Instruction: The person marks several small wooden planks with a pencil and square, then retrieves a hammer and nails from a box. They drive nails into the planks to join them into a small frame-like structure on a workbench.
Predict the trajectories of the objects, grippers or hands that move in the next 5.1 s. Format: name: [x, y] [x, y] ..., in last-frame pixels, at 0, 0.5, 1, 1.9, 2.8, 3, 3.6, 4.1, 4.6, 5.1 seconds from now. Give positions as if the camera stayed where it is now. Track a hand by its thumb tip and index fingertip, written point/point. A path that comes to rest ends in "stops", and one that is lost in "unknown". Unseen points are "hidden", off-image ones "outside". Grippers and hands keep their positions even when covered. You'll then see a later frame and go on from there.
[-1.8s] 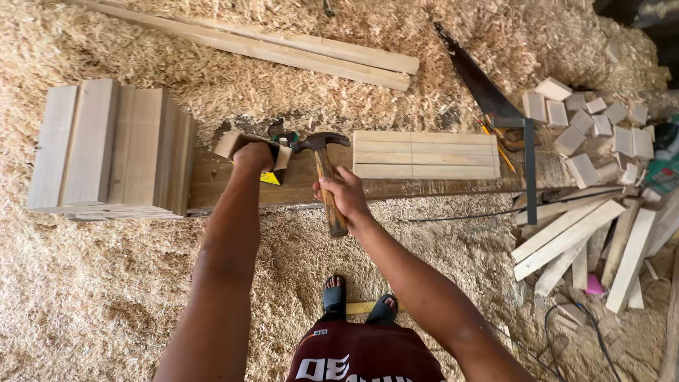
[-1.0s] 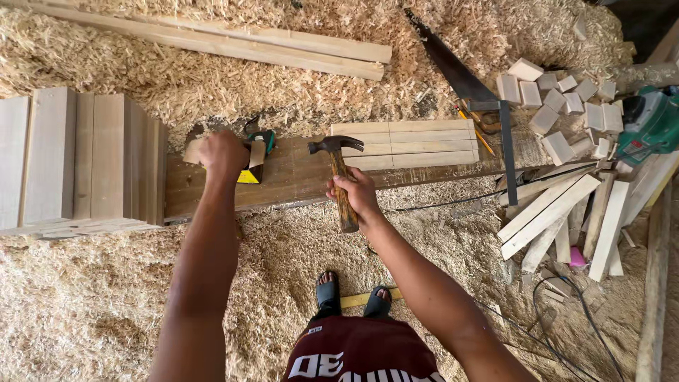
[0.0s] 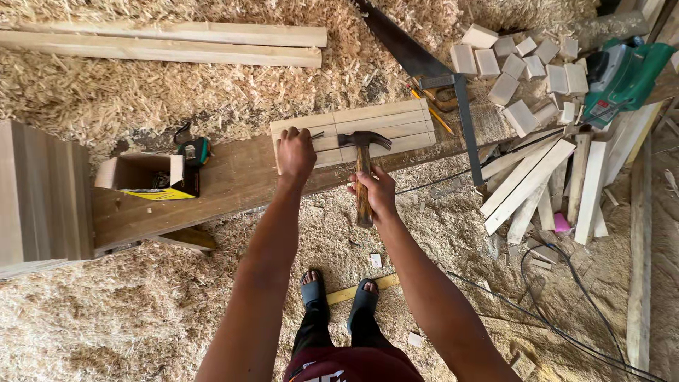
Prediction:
steel nail: [316, 135] [318, 135] [331, 137] [335, 150] [337, 150] [337, 151] hidden hidden hidden [339, 155]
steel nail: hidden hidden hidden [312, 134] [312, 134] [312, 134] [312, 134] [312, 134] [312, 134] [355, 133]
left hand: [308, 135]/[309, 136] [301, 140]/[302, 132] [324, 137]/[327, 136] [333, 151]/[338, 150] [334, 153]/[338, 151] [333, 152]/[337, 150] [334, 150]/[339, 153] [334, 150]/[338, 153] [335, 148]/[340, 154] [305, 138]/[308, 134]
right hand: [360, 173]/[357, 169] [363, 177]/[358, 174] [361, 183]/[361, 176] [354, 186]/[362, 167] [356, 178]/[369, 147] [353, 186]/[363, 155] [353, 184]/[364, 153] [353, 179]/[362, 150] [356, 180]/[365, 156] [359, 186]/[374, 162]

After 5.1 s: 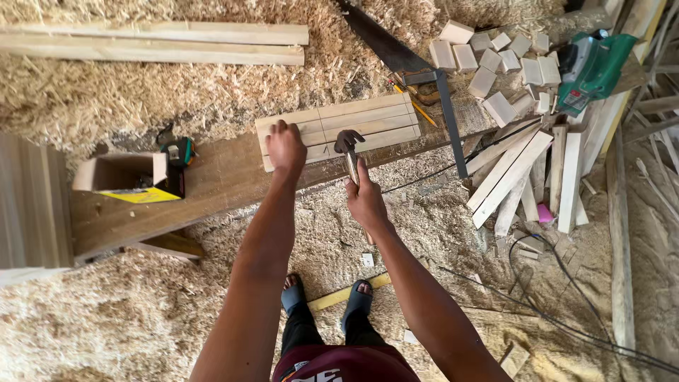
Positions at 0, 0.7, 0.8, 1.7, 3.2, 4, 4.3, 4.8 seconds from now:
claw hammer with wooden handle: [352, 170] [421, 160] [428, 159] [429, 151] [444, 136] [435, 135] [422, 147] [398, 135]
steel nail: [341, 129] [399, 125] [408, 124] [403, 130] [403, 132] [410, 125] hidden hidden
left hand: [291, 136]/[294, 132] [401, 124]/[402, 119] [403, 126]/[405, 121] [399, 130]/[404, 129] [388, 129]/[400, 116] [395, 129]/[405, 116] [396, 129]/[412, 116] [365, 109]/[374, 97]
right hand: [348, 181]/[361, 157] [414, 168]/[428, 146] [422, 169]/[436, 148] [423, 159]/[437, 138] [436, 154]/[448, 128] [428, 149]/[440, 129] [421, 158]/[430, 137] [389, 139]/[396, 138]

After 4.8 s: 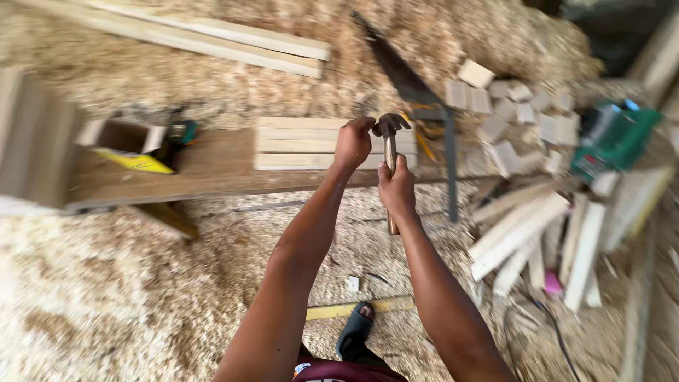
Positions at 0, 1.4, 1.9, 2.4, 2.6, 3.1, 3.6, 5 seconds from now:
claw hammer with wooden handle: [390, 160] [19, 147] [38, 117] [224, 74] [307, 104] [373, 150] [335, 142] [351, 127]
short wide wooden board: hidden outside outside [180, 34] [277, 72] [336, 132] [297, 137] [323, 147]
left hand: [364, 128]/[374, 119] outside [17, 107]/outside [206, 63]/[167, 54] [294, 94]/[261, 80] [347, 145]/[327, 132] [315, 144]/[289, 133] [335, 159]/[316, 143]
right hand: [381, 162]/[389, 163] [6, 154]/[14, 156] [16, 116]/[31, 111] [213, 81]/[215, 72] [295, 108]/[299, 101] [363, 159]/[371, 153] [329, 152]/[338, 140] [334, 136]/[342, 129]

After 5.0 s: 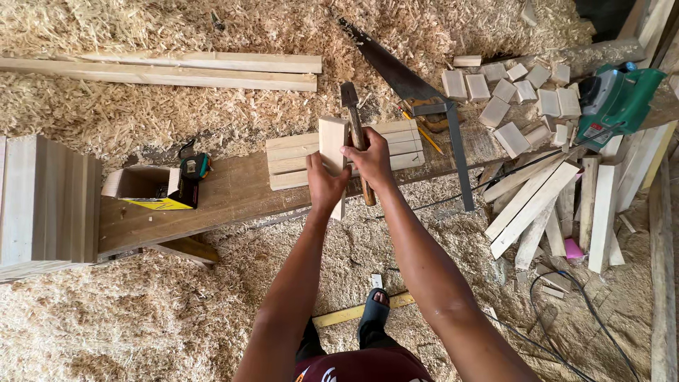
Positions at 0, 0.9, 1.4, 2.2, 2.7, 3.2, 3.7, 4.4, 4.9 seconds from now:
claw hammer with wooden handle: [358, 136] [360, 132] [358, 133] [363, 133] [362, 130] [361, 121] [354, 113] [358, 118] [365, 147]
narrow pencil-marked wooden slat: [349, 171] [349, 171] [349, 171] [348, 172] [347, 147] [320, 65] [364, 59] [366, 81] [375, 89]
short wide wooden board: [333, 159] [335, 172] [340, 154] [341, 158] [339, 154] [331, 146] [326, 137] [328, 140] [333, 140]
steel nail: hidden hidden hidden hidden hidden [285, 69] [313, 65] [324, 81] [335, 86]
steel nail: [418, 155] [418, 155] [418, 155] [418, 155] [427, 119] [440, 70] [457, 3] [458, 43] [470, 62]
left hand: [346, 168]/[324, 155] [334, 166]/[344, 160] [350, 156]/[332, 127] [329, 185]/[320, 165] [321, 159]/[317, 147] [294, 92]/[286, 81] [318, 99]/[311, 77] [319, 114]/[318, 94] [328, 117]/[333, 84]
right hand: [343, 148]/[349, 139] [341, 139]/[349, 133] [334, 145]/[350, 134] [346, 142]/[355, 138] [344, 139]/[352, 136] [336, 131]/[350, 119] [330, 119]/[342, 110] [339, 126]/[349, 118] [361, 157]/[369, 139]

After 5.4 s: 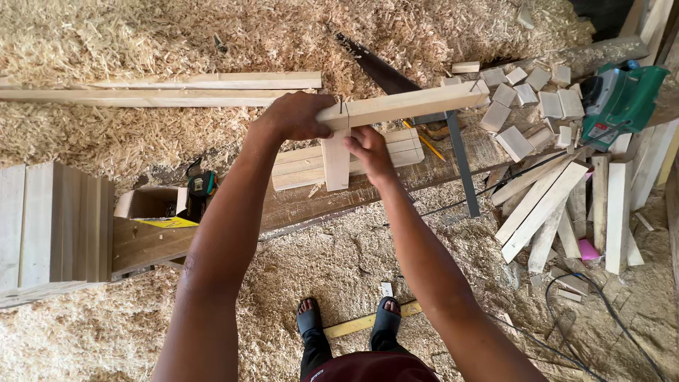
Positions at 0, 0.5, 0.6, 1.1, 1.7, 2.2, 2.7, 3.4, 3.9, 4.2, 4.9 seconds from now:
claw hammer with wooden handle: [379, 169] [394, 184] [394, 184] [394, 184] [394, 184] [394, 184] [394, 184] [373, 157] [381, 159] [396, 161] [386, 92]
left hand: [327, 136]/[326, 116] [328, 136]/[323, 119] [329, 134]/[323, 116] [327, 131]/[325, 114] [326, 132]/[325, 115] [328, 131]/[328, 110] [331, 134]/[327, 112] [336, 133]/[335, 104] [342, 132]/[329, 116] [340, 129]/[330, 114] [343, 124]/[329, 114]
right hand: [346, 141]/[344, 131] [338, 130]/[336, 125] [338, 129]/[336, 124] [338, 128]/[335, 120] [338, 129]/[336, 122] [337, 129]/[336, 122] [339, 126]/[335, 122] [345, 150]/[355, 134] [379, 175]/[386, 168] [395, 182]/[400, 185] [385, 116]/[393, 54]

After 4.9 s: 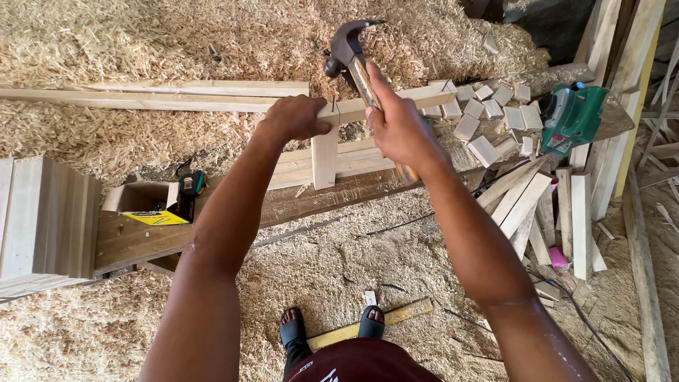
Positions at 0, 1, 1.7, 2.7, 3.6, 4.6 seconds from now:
claw hammer with wooden handle: [367, 89] [365, 103] [374, 111] [458, 23] [403, 53] [372, 113]
right hand: [367, 113]/[374, 60] [370, 128]/[367, 81] [374, 136]/[371, 83] [453, 39]/outside [392, 81]/[415, 3] [382, 142]/[373, 90]

